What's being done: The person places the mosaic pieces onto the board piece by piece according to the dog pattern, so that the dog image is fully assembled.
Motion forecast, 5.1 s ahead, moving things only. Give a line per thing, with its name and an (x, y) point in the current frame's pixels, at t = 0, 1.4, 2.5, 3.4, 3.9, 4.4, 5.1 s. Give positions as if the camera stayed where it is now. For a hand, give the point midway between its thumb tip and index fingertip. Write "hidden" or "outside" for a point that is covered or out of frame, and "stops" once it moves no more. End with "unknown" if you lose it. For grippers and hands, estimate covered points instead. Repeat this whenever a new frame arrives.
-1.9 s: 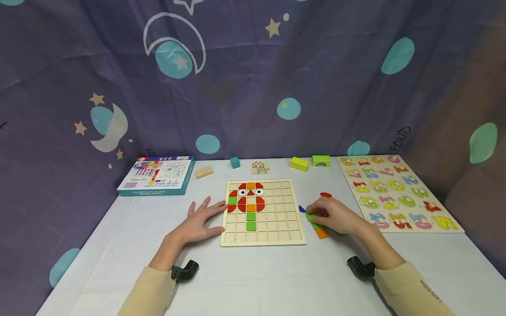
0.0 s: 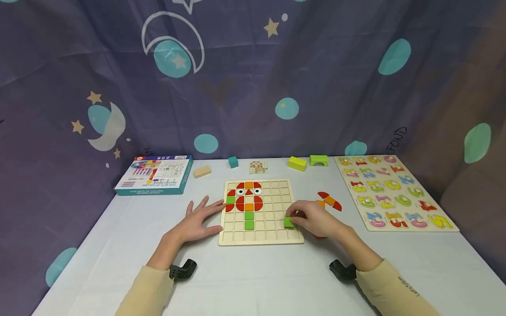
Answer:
light green square tile: (289, 223) (248, 235) stops
right hand: (296, 221) (254, 236) (296, 212) (322, 211) (322, 215) (324, 216) (328, 211)

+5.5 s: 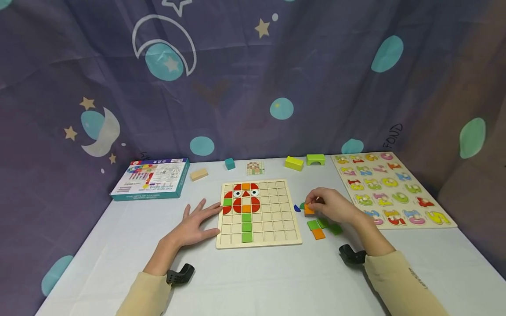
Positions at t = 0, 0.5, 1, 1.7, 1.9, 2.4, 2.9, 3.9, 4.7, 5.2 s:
orange square tile: (309, 210) (282, 210) (260, 214) (257, 216) stops
right hand: (315, 207) (288, 208) (266, 211) (261, 216) (261, 217) (261, 214) (280, 204) (321, 232) stops

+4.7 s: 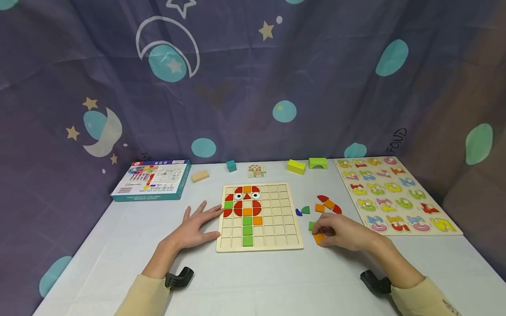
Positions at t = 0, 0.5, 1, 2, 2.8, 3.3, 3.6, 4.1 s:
orange square tile: (319, 238) (320, 239) (310, 237) (261, 227) (258, 231) stops
right hand: (322, 242) (323, 240) (314, 235) (267, 225) (262, 230) (265, 228) (271, 220) (294, 207)

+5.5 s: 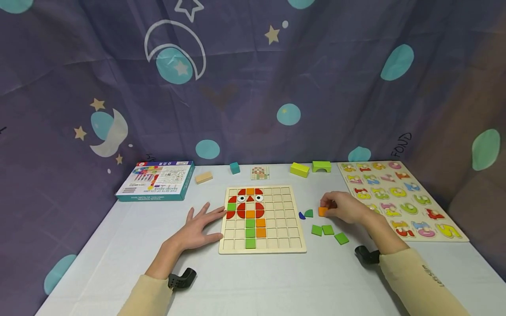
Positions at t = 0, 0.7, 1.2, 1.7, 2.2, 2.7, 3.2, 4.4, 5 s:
orange square tile: (323, 212) (304, 209) (282, 214) (271, 222) stops
right hand: (330, 213) (312, 208) (290, 214) (278, 220) (278, 222) (299, 210) (330, 203) (338, 209) (338, 206)

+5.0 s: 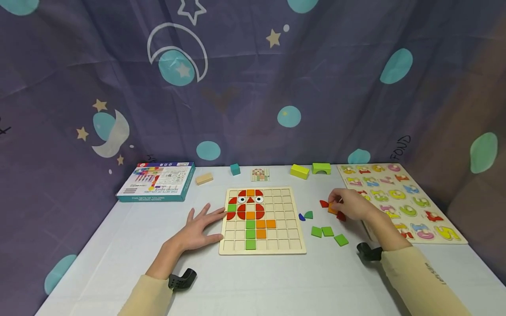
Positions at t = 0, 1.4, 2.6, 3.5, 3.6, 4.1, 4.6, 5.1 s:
orange square tile: (333, 210) (274, 228) (272, 233) stops
right hand: (337, 207) (281, 225) (280, 226) (309, 211) (311, 211) (315, 217) stops

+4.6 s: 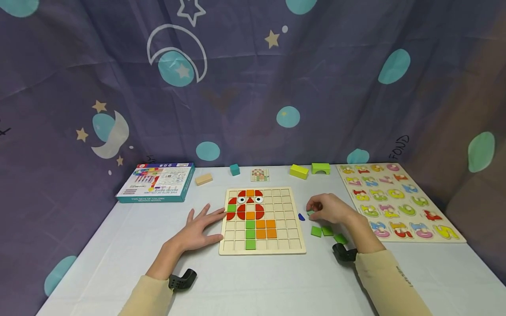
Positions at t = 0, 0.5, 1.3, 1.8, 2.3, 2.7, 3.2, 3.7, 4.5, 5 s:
teal green quarter-circle tile: (311, 214) (311, 215) (300, 211) (290, 215) (282, 222) stops
right hand: (316, 216) (316, 213) (306, 208) (295, 214) (286, 221) (285, 224) (286, 225) (295, 218) (317, 229) (320, 235)

